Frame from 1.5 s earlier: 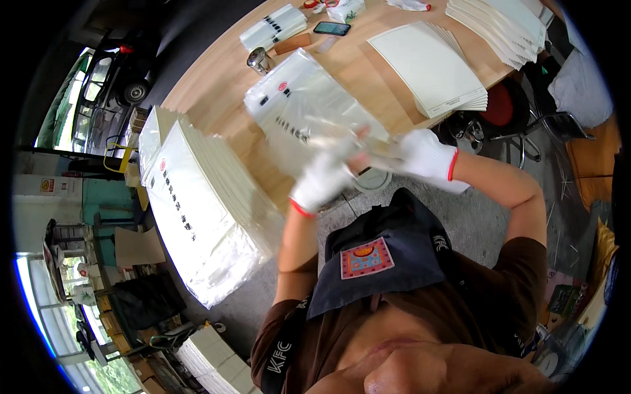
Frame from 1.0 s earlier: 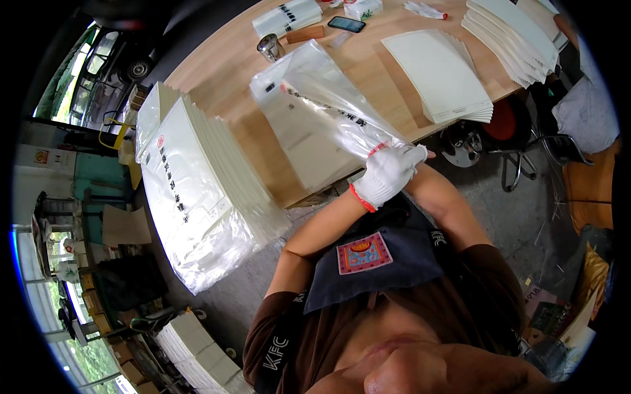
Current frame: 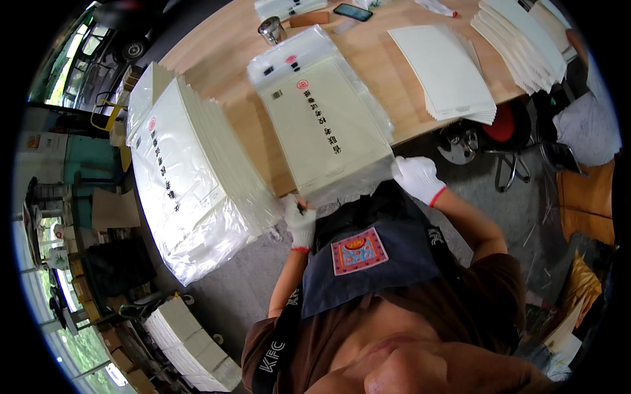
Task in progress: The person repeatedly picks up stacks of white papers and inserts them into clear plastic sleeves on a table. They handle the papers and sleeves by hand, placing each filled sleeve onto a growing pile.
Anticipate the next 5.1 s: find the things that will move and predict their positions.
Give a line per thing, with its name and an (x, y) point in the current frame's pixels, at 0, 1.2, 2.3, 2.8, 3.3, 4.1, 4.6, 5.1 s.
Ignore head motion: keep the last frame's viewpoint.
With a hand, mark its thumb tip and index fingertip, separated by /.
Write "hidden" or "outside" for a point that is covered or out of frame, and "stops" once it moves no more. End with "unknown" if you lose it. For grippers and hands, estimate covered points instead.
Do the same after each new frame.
clear printed plastic sleeve: (323, 128) (169, 183) (172, 175) stops
white paper stack: (323, 123) (166, 170) (170, 166) stops
clear printed plastic sleeve: hidden (308, 108) (319, 96) (323, 97) (344, 99) (362, 90) (343, 121) (331, 124)
white paper stack: (440, 70) (440, 70) (440, 70) (440, 70) (440, 70) (438, 96) (420, 113) (373, 137)
left hand: (312, 210)/(307, 211) (198, 259)/(198, 248) (338, 129)/(335, 129) (318, 93)/(318, 83) (360, 139)/(368, 129) (396, 118)/(398, 117) (411, 168)/(408, 132) (366, 147)/(375, 113)
right hand: (397, 179)/(404, 179) (258, 226)/(268, 200) (358, 135)/(357, 141) (364, 132)/(370, 139) (370, 156)/(368, 149) (419, 144)/(418, 134) (416, 136)/(416, 129) (408, 160)/(410, 153)

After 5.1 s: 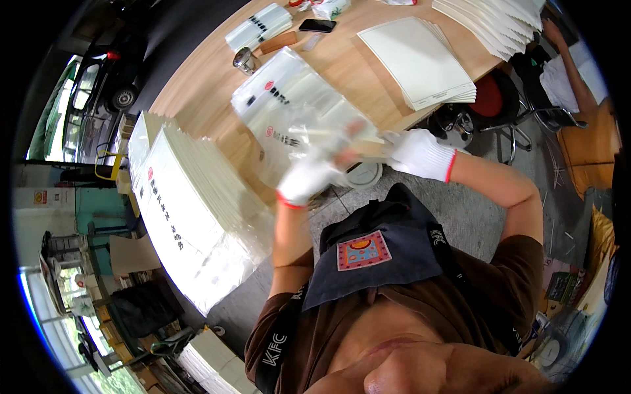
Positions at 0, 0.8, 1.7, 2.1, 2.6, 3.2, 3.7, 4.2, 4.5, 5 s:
clear printed plastic sleeve: (301, 143) (301, 140) (319, 143) (282, 156) (176, 214) stops
white paper stack: (355, 144) (315, 150) (316, 135) (281, 147) (172, 200) stops
clear printed plastic sleeve: hidden hidden hidden (307, 105) (307, 105) (301, 118) (301, 118) (300, 114) (299, 127) (316, 136)
white paper stack: (414, 61) (414, 61) (414, 61) (414, 61) (414, 61) (414, 61) (414, 61) (414, 61) (419, 59) (411, 108)
left hand: (344, 156)/(348, 121) (359, 186)/(361, 178) (324, 238)/(319, 238) (296, 210)/(295, 212) (199, 292)/(211, 287) (328, 143)/(324, 145) (282, 104)/(279, 94) (330, 130)/(333, 120) (341, 124)/(345, 117) (374, 120)/(377, 117)
right hand: (395, 159)/(396, 151) (372, 164)/(371, 145) (407, 195)/(413, 195) (353, 174)/(344, 175) (233, 234)/(247, 215) (347, 186)/(353, 187) (341, 136)/(349, 138) (319, 137)/(316, 137) (421, 111)/(421, 101) (392, 159)/(393, 141)

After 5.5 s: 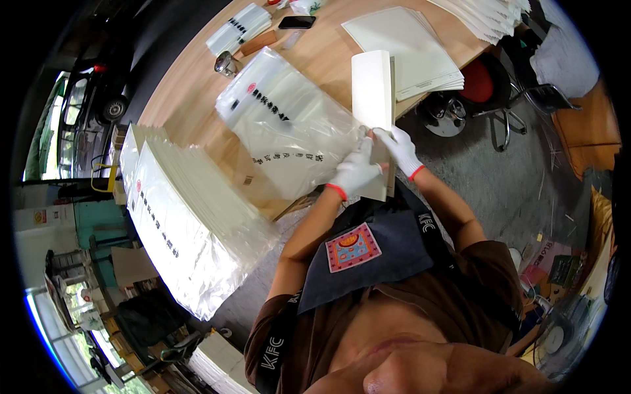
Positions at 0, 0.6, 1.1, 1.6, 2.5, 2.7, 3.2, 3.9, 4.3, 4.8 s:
clear printed plastic sleeve: (296, 158) (251, 182) (268, 129) (286, 142) (308, 152) (306, 149) (159, 229) (166, 221) stops
white paper stack: (374, 113) (301, 162) (281, 125) (306, 154) (304, 143) (303, 143) (152, 215) (162, 213) stops
left hand: (370, 158)/(361, 127) (336, 198)/(334, 171) (351, 155)/(359, 150) (339, 187)/(341, 180) (309, 238)/(305, 236) (309, 216)/(310, 221) (155, 306)/(162, 300) (321, 152)/(322, 141) (311, 149)/(308, 151) (262, 118)/(257, 111)
right hand: (376, 134)/(379, 131) (338, 162)/(337, 153) (316, 146)/(311, 131) (361, 146)/(356, 127) (396, 180)/(400, 185) (368, 165)/(364, 166) (197, 220)/(220, 222) (342, 202)/(346, 197) (318, 148)/(324, 150) (334, 130)/(344, 133)

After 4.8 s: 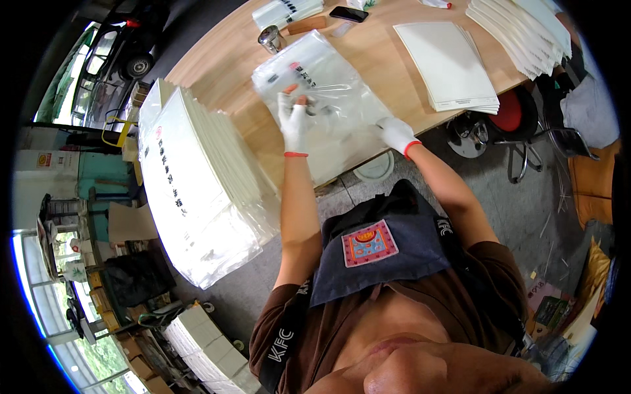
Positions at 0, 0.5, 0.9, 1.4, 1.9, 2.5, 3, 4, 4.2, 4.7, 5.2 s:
clear printed plastic sleeve: (320, 100) (324, 107) (320, 125) (335, 122) (327, 124) (300, 133) (315, 99) (329, 141) (335, 138) (280, 156) (183, 178)
white paper stack: (445, 64) (445, 64) (445, 64) (442, 68) (415, 122) (358, 125) (323, 104) (332, 142) (333, 129) (273, 143) (180, 166)
left hand: (303, 97)/(299, 89) (398, 152)/(406, 143) (335, 126)/(337, 116) (404, 112)/(405, 108) (398, 150)/(390, 124) (310, 119)/(304, 93) (384, 146)/(401, 132) (328, 210)/(324, 213) (330, 235)/(327, 229) (284, 209)/(281, 211) (209, 265)/(207, 259)
right hand: (370, 125)/(378, 130) (344, 131)/(343, 126) (395, 130)/(390, 121) (442, 104)/(438, 96) (428, 129)/(418, 119) (407, 145)/(406, 135) (354, 128)/(350, 111) (404, 183)/(411, 186) (417, 198)/(424, 201) (345, 163)/(336, 163) (234, 210)/(254, 190)

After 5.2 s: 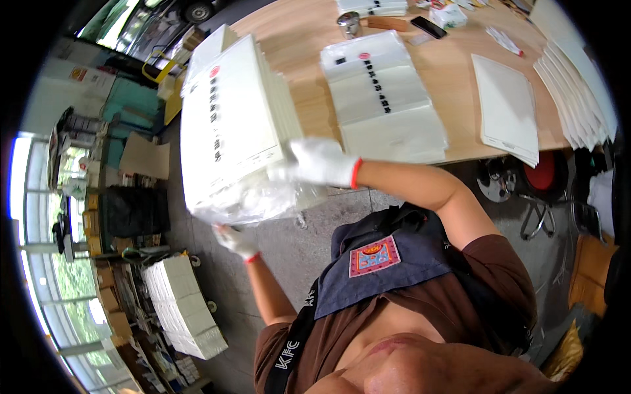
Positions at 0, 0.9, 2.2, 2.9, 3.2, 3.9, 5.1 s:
clear printed plastic sleeve: (383, 97) (395, 99) (418, 103) (417, 134) (381, 115) (390, 108) (387, 137)
white paper stack: (505, 104) (505, 104) (495, 119) (464, 142) (414, 133) (386, 114) (385, 132)
left hand: (221, 220)/(221, 214) (384, 108)/(384, 108) (450, 132)/(451, 137) (453, 178)/(449, 147) (352, 87)/(368, 70) (435, 155)/(445, 148) (341, 202)/(341, 199)
right hand: (275, 172)/(298, 159) (394, 123)/(394, 125) (475, 145)/(479, 143) (466, 157)/(465, 158) (458, 169)/(463, 163) (404, 137)/(403, 121) (452, 183)/(449, 187)

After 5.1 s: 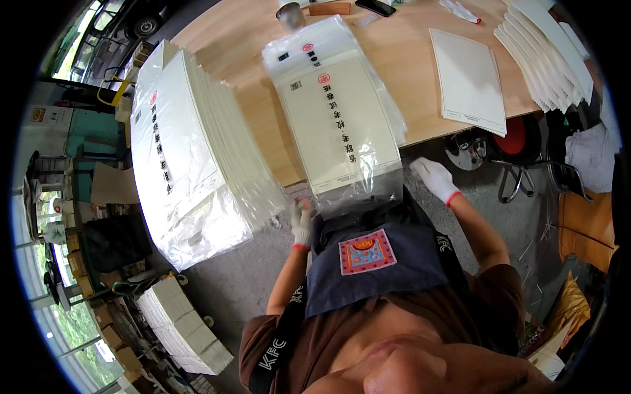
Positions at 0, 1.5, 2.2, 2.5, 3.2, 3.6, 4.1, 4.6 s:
clear printed plastic sleeve: (340, 130) (164, 154) stops
white paper stack: (338, 123) (162, 144) stops
clear printed plastic sleeve: hidden (331, 93) (330, 87) (334, 90) (334, 94) (342, 100) (342, 126) (330, 131)
white paper stack: (467, 79) (467, 79) (467, 79) (467, 79) (467, 80) (451, 101) (429, 113) (380, 134)
left hand: (306, 202)/(306, 198) (318, 195)/(319, 192) (336, 100)/(331, 102) (329, 77)/(329, 63) (349, 116)/(354, 106) (400, 108)/(405, 112) (415, 170)/(416, 132) (380, 143)/(387, 104)
right hand: (417, 165)/(415, 169) (348, 202)/(353, 196) (345, 106)/(347, 114) (368, 112)/(374, 119) (441, 118)/(447, 107) (426, 140)/(428, 135) (422, 133)/(420, 130) (422, 163)/(429, 154)

